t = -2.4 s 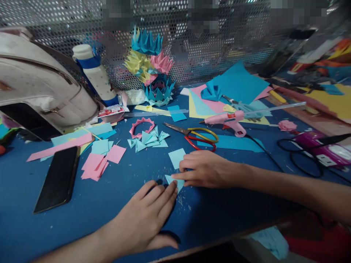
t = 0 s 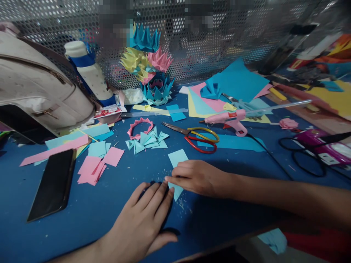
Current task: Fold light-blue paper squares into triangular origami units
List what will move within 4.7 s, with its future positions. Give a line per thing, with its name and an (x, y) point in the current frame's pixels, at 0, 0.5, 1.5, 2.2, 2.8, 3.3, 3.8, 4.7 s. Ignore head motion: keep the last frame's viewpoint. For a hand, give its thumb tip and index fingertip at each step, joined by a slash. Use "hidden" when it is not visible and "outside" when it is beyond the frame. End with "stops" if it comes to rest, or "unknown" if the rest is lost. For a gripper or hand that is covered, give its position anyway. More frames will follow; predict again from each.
light-blue folded paper triangle: (175, 190) (176, 188) (174, 185) (175, 188) (175, 185) (174, 185) (172, 187) (172, 180)
left hand: (182, 243)/(173, 193) (178, 237)/(176, 191) (164, 178)/(166, 183) (170, 180)/(168, 182) (163, 189)/(168, 183) (165, 182)/(165, 181) (170, 176)/(167, 176) (174, 167)/(173, 163)
right hand: (173, 183)/(168, 180) (180, 183)/(184, 180) (177, 181)/(178, 177) (177, 178)/(181, 180) (184, 182)/(189, 182) (175, 184)/(178, 178) (175, 190)/(180, 188) (171, 183)/(178, 185)

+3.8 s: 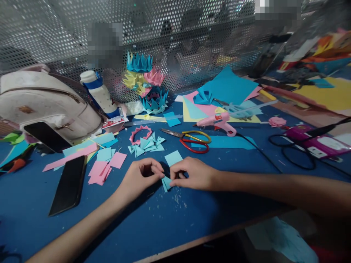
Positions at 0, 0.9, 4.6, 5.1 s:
light-blue folded paper triangle: (167, 183) (166, 176) hidden hidden
light-blue paper square: (174, 158) (174, 158) (176, 159) (157, 158)
left hand: (164, 173)/(162, 173) (167, 164)/(166, 161) (178, 156)/(178, 147) (156, 156)/(156, 151)
right hand: (170, 186)/(175, 185) (165, 178)/(173, 182) unknown

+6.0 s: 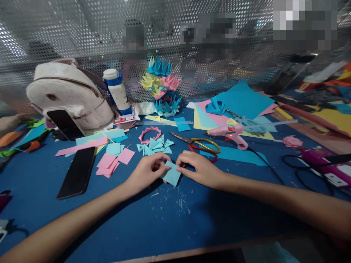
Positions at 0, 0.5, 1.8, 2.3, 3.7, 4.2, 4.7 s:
light-blue paper square: (172, 173) (173, 172) (177, 173) (175, 178) (171, 180) (172, 181) (174, 180)
left hand: (172, 166)/(171, 164) (172, 167)/(171, 164) (171, 168)/(167, 168) (164, 188)/(173, 183) (160, 187)/(169, 181) (157, 191)/(171, 184) (158, 192)/(171, 184)
right hand: (176, 168)/(179, 171) (179, 163)/(182, 168) (180, 165)/(180, 166) (181, 175)/(176, 176) (178, 181)/(171, 184) (173, 184)/(167, 175) (193, 190)/(189, 184)

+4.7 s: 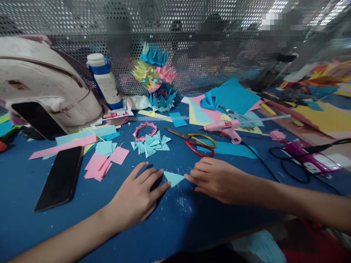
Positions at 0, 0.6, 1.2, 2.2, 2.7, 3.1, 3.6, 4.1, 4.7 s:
light-blue paper square: (174, 178) (171, 174) (177, 186) (175, 186) (174, 186) (174, 186) (174, 187) (175, 185) (177, 184)
left hand: (158, 192)/(172, 183) (159, 195)/(171, 188) (170, 205)/(174, 189) (169, 200)/(169, 187) (168, 201)/(169, 187) (168, 200)/(170, 185) (168, 203)/(170, 188) (163, 194)/(170, 188) (166, 212)/(177, 204)
right hand: (194, 187)/(188, 180) (173, 174)/(176, 172) (176, 179)/(173, 176) (181, 181)/(173, 183) (180, 180)/(174, 182) (179, 180)/(174, 182) (175, 187)/(169, 181) (183, 178)/(181, 178) (169, 176)/(169, 179)

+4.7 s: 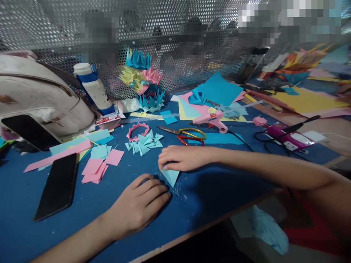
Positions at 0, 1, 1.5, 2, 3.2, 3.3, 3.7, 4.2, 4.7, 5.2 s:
left hand: (162, 201)/(172, 193) (164, 178)/(167, 172) (167, 174)/(165, 179) (165, 177)/(165, 178) (165, 177)/(164, 178) (165, 175)/(163, 177) (161, 195)/(168, 190) (164, 203)/(168, 188) (161, 193)/(165, 181) (159, 197)/(168, 186)
right hand: (163, 169)/(163, 172) (176, 181)/(174, 180) (178, 189)/(171, 188) (177, 190)/(167, 190) (176, 191)/(166, 191) (177, 192)/(167, 192) stops

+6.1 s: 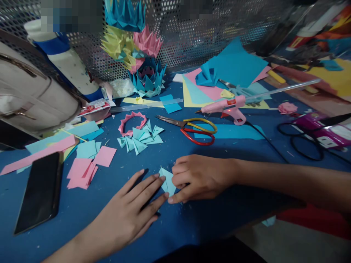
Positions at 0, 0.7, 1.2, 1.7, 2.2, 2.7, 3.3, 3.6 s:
left hand: (158, 211)/(168, 194) (152, 193)/(163, 177) (159, 216)/(166, 191) (161, 228)/(170, 200) (159, 224)/(171, 197) (158, 224)/(170, 195) (156, 225)/(170, 197) (156, 224)/(170, 198)
right hand: (182, 202)/(172, 202) (183, 206)/(170, 204) (182, 205)/(170, 204) (181, 186)/(172, 185) (177, 183)/(175, 182) (177, 182)/(177, 183) stops

